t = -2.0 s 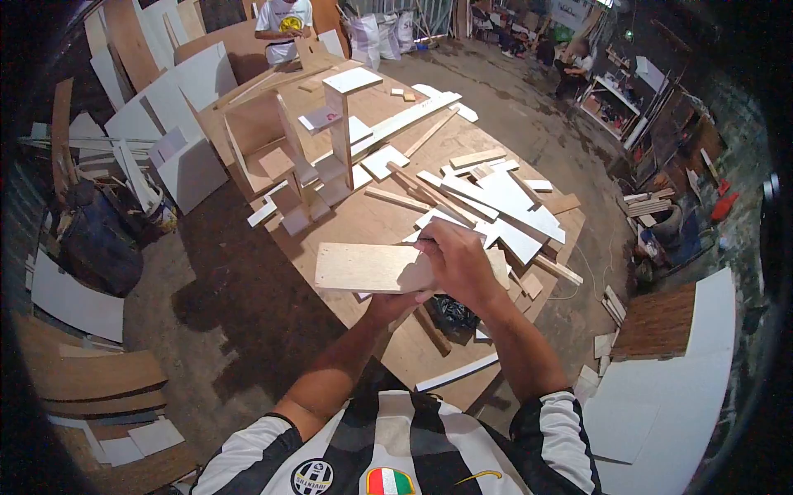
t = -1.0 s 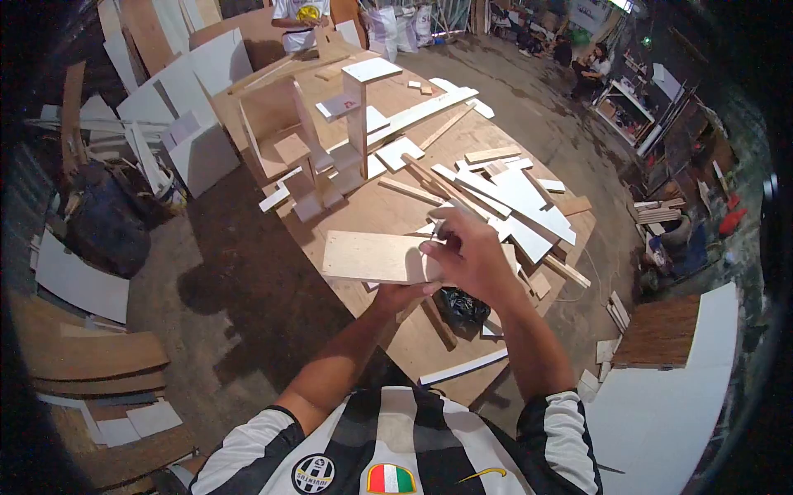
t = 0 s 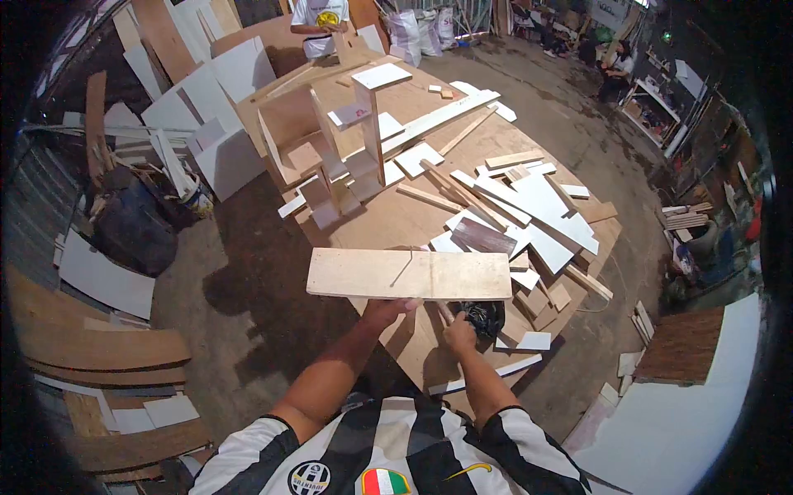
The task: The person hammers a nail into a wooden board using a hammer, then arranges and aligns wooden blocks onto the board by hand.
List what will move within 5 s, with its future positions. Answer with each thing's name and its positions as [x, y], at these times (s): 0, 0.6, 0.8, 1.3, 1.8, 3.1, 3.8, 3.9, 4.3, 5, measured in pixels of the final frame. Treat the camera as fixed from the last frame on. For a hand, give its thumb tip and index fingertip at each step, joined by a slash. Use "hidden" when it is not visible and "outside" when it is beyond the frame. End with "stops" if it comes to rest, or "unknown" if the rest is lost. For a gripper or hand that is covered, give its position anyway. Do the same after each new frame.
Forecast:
wooden-handled claw hammer: [450, 322] [560, 242] [505, 244] [411, 268] [438, 247] [447, 237] [439, 237] [442, 257] [429, 262] [473, 251]
left hand: [414, 306]/[407, 272] [425, 307]/[416, 259] [420, 297]/[419, 254] [418, 302]/[416, 254] [428, 307]/[414, 255] [425, 308]/[416, 257] [427, 307]/[412, 256] [427, 307]/[412, 255] [425, 302]/[415, 254] [429, 308]/[420, 261]
right hand: [450, 323]/[458, 318] [577, 282]/[572, 269] [561, 296]/[564, 256] [520, 315]/[510, 264] [537, 305]/[527, 254] [544, 309]/[536, 258] [537, 308]/[534, 257] [533, 318]/[519, 275] [517, 324]/[508, 278] [530, 319]/[526, 277]

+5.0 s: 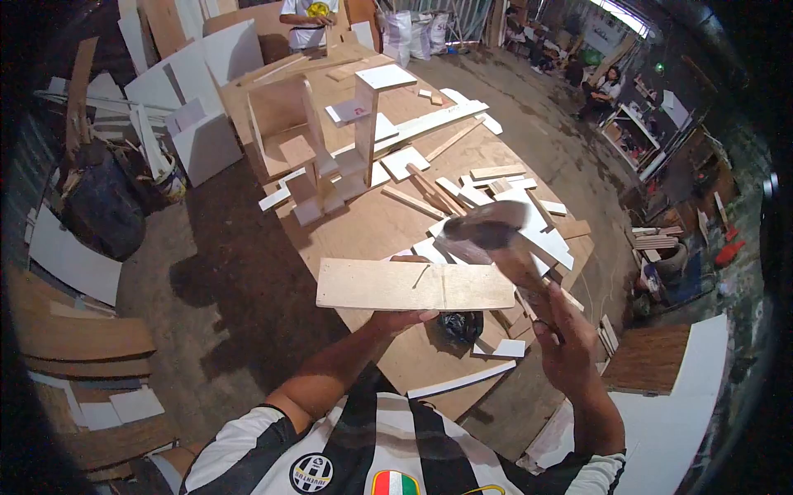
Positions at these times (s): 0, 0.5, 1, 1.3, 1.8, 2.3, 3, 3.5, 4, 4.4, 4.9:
pale wooden board assembly: [416, 286] [418, 285] [416, 284] [417, 284] [417, 284] [418, 287] [402, 281] [394, 279] [405, 282] [412, 284] [417, 283]
wooden-handled claw hammer: [523, 272] [498, 281] [484, 284] [486, 284] [484, 286] [481, 290] [528, 311] [432, 344] [443, 353] stops
metal nail: [425, 269] [425, 269] [424, 269] hidden hidden hidden [401, 265] [388, 261] [393, 261] [406, 264] [411, 264]
left hand: [432, 316]/[425, 270] [430, 316]/[425, 272] [429, 313]/[425, 268] [428, 313]/[425, 269] [427, 315]/[426, 272] [431, 312]/[427, 267] [398, 323]/[394, 284] [397, 317]/[387, 283] [401, 309]/[384, 277] [413, 312]/[397, 277] [408, 312]/[397, 282]
right hand: [533, 329]/[534, 291] [532, 332]/[527, 292] [525, 336]/[516, 295] [515, 332]/[514, 293] [519, 335]/[513, 292] [525, 337]/[514, 295] [518, 336]/[531, 317] [428, 357]/[432, 348] [497, 331]/[495, 271] [470, 326]/[490, 275] [478, 324]/[496, 274]

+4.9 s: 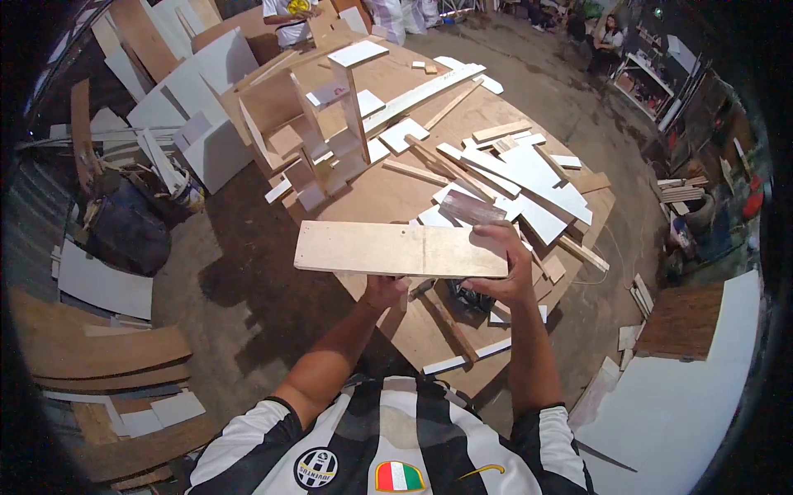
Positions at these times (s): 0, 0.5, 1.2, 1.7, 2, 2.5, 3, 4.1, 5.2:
pale wooden board assembly: [401, 250] [402, 254] [381, 271] [384, 275] [387, 271] [385, 269] [398, 260] [390, 253] [399, 245]
metal nail: [403, 233] [398, 236] [359, 251] [364, 253] [366, 248] [365, 249] [394, 243] hidden hidden
metal nail: hidden hidden hidden hidden hidden hidden [537, 235] [393, 250] [401, 254]
left hand: [405, 282]/[391, 252] [394, 294]/[391, 261] [386, 296]/[374, 275] [390, 302]/[379, 281] [391, 301]/[379, 278] [392, 297]/[380, 274] [405, 293]/[392, 262] [385, 290]/[381, 261] [393, 283]/[390, 250]
right hand: [461, 287]/[477, 230] [511, 286]/[515, 208] [476, 272]/[474, 271] [469, 279]/[469, 277] [473, 278]/[470, 279] [480, 277]/[479, 270] [543, 235]/[540, 230] [395, 251]/[401, 247] [409, 256]/[410, 251]

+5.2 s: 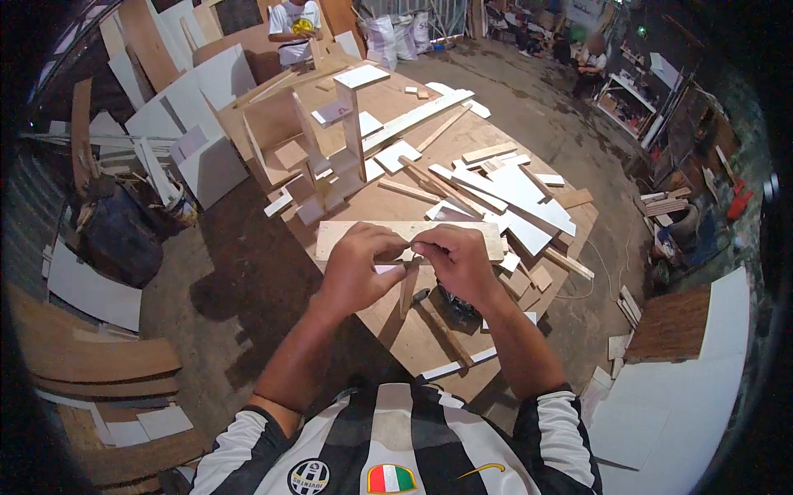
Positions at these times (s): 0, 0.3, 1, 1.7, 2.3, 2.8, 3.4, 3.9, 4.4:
wooden-handled claw hammer: [442, 329] [442, 329] [442, 329] [442, 329] [442, 325] [442, 321] [540, 262] [506, 254] [486, 244]
left hand: [404, 272]/[402, 243] [406, 255]/[404, 240] [408, 260]/[408, 241] [418, 257]/[415, 247] [412, 257]/[411, 249] [408, 257]/[408, 246] [409, 253]/[407, 247] [410, 253]/[410, 247] [401, 254]/[400, 248]
right hand: [418, 247]/[419, 243] [419, 245]/[415, 238] [417, 243]/[417, 237] [430, 252]/[433, 232] [443, 340]/[452, 331] [447, 339]/[455, 332] [529, 291]/[531, 278] [519, 303]/[523, 263] [499, 284]/[496, 260]

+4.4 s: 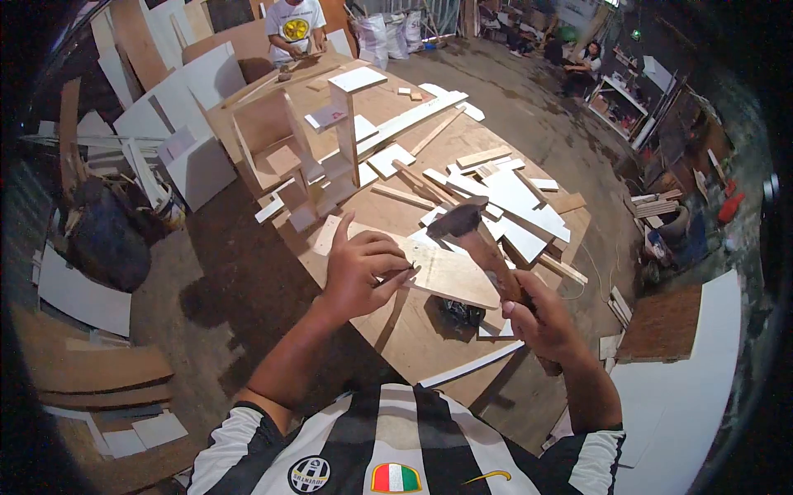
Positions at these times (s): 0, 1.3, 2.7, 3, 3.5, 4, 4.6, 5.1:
wooden-handled claw hammer: [493, 264] [483, 264] [461, 276] [476, 253] [462, 260] [464, 265] [467, 281] [479, 276]
left hand: [407, 275]/[406, 269] [405, 272]/[407, 269] [402, 274]/[401, 271] [397, 276]/[402, 264] [349, 284]/[318, 258] [327, 228]/[369, 201] [341, 220]/[372, 209] [342, 220]/[371, 207]
right hand: [508, 306]/[503, 281] [499, 311]/[499, 258] [503, 322]/[490, 264] [474, 320]/[487, 257] [466, 322]/[477, 282] [468, 324]/[479, 284] [479, 331]/[485, 282] [487, 330]/[495, 272]

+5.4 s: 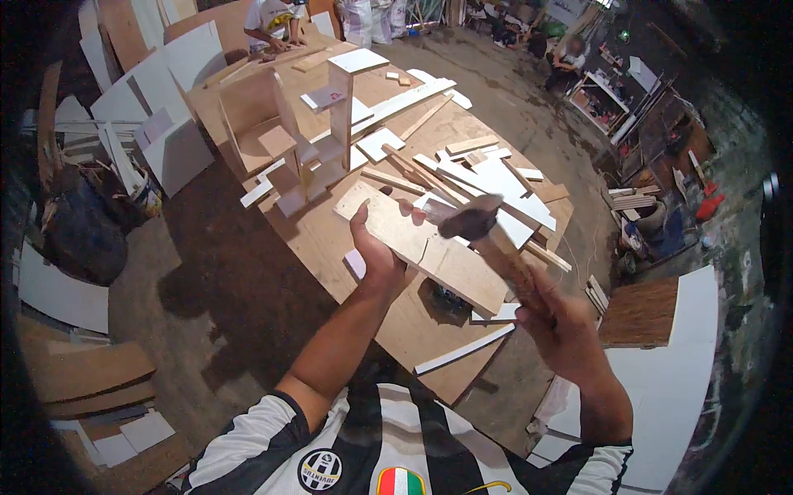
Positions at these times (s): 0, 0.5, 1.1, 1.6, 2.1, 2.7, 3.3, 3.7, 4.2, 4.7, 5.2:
wooden-handled claw hammer: [508, 262] [488, 256] [478, 246] [483, 241] [496, 264] [486, 262] [486, 262] [484, 257] [486, 256] [489, 271] [517, 269]
left hand: [359, 206]/[389, 193] [361, 204]/[394, 188] [425, 258]/[415, 240] [422, 252]/[424, 249] [425, 251]/[429, 248] unknown
right hand: [518, 317]/[523, 263] [493, 277]/[499, 259] [485, 275]/[490, 259] [491, 270]/[497, 255] [516, 303]/[517, 264] [515, 306]/[517, 260] [515, 303]/[511, 258] [496, 294]/[498, 255] [497, 294]/[499, 252] [500, 312]/[507, 262] [512, 316]/[529, 266]

